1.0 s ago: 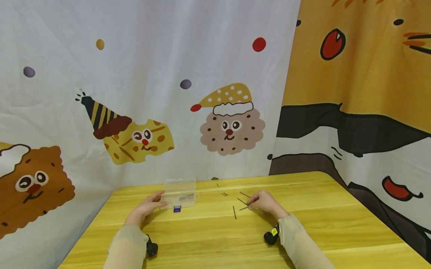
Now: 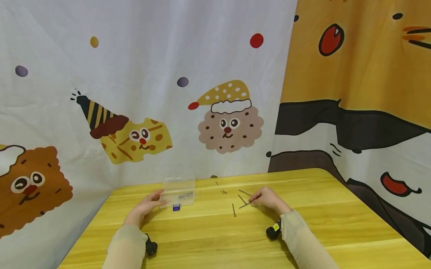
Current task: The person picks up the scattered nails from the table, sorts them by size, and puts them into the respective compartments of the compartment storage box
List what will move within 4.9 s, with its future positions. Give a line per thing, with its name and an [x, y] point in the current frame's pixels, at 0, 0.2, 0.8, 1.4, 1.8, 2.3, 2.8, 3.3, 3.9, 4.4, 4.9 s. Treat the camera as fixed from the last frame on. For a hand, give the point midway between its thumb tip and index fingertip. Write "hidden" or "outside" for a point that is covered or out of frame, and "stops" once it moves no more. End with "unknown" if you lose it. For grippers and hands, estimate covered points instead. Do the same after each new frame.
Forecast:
long metal nail: [244, 205] [244, 206] [244, 203] [246, 190] [243, 186] [233, 184] [221, 183] [212, 184] [200, 186] [193, 191] [188, 194]
right hand: [251, 203] [251, 204] [252, 203] [253, 190] [250, 188] [240, 185] [228, 184] [218, 183] [206, 185] [198, 189] [194, 192]

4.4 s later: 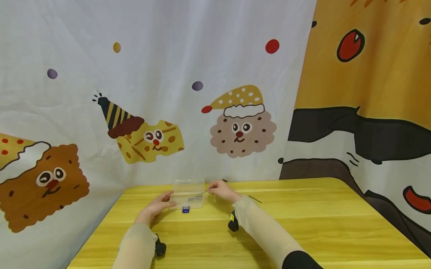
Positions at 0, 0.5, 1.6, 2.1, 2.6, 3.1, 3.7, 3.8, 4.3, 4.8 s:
right hand: [208, 191] [203, 194] [214, 190] [237, 192] [254, 201] [257, 206] stops

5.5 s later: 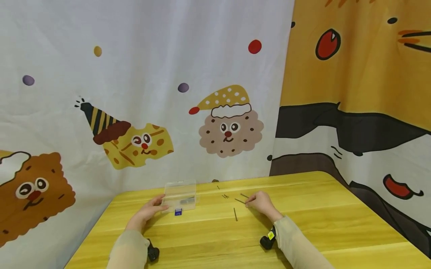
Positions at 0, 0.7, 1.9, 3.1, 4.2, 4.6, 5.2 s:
long metal nail: [240, 201] [240, 199] [220, 189] [198, 187] [190, 198] [189, 200] hidden
right hand: [247, 205] [248, 200] [225, 189] [203, 187] [194, 197] [192, 198] [199, 192]

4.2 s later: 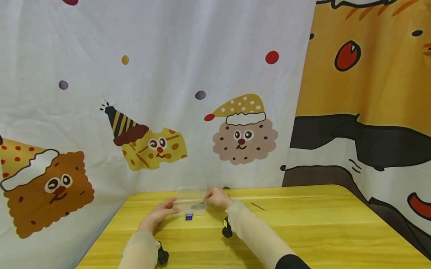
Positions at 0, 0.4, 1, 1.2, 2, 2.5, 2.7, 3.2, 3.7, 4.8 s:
long metal nail: [258, 206] [258, 206] [258, 206] [258, 206] [258, 206] [258, 206] [258, 206] [258, 206] [257, 209] [255, 198]
right hand: [205, 202] [203, 203] [211, 198] [218, 194] [248, 195] [262, 203] [264, 206] [263, 210] [264, 211] [263, 200]

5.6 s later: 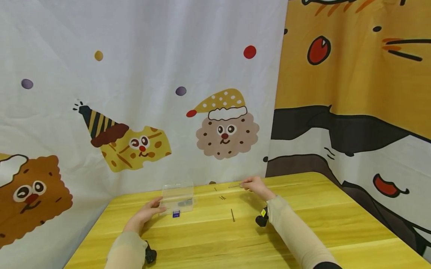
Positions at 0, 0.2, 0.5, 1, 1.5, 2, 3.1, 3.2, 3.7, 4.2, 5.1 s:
long metal nail: [234, 187] [231, 187] [226, 188] [215, 190] [198, 193] [190, 196] [184, 200] hidden hidden hidden hidden
right hand: [242, 185] [238, 185] [233, 186] [221, 188] [205, 189] [196, 192] [188, 198] [188, 197] [199, 192] [216, 194] [234, 215]

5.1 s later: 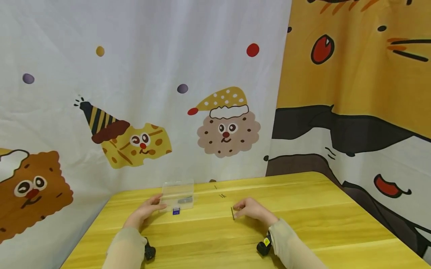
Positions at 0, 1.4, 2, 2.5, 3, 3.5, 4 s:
long metal nail: [233, 213] [233, 210] [233, 209] [233, 208] [233, 201] [235, 193] [228, 195]
right hand: [234, 214] [238, 213] [240, 213] [241, 211] [242, 200] [243, 193] [234, 194]

